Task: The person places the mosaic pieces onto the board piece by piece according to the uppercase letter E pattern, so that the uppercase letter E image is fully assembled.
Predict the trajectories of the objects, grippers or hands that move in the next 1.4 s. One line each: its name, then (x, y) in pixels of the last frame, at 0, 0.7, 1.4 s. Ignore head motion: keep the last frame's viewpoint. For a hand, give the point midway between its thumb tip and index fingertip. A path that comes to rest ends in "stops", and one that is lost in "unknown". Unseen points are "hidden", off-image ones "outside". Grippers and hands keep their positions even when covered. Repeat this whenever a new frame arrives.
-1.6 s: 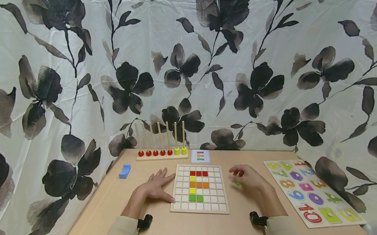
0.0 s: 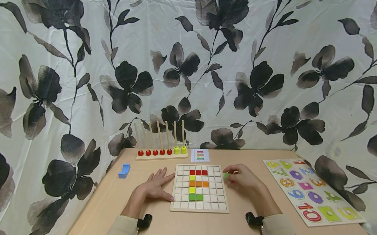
green square mosaic tile: (226, 176) (209, 190) (207, 196)
right hand: (224, 177) (208, 192) (206, 200)

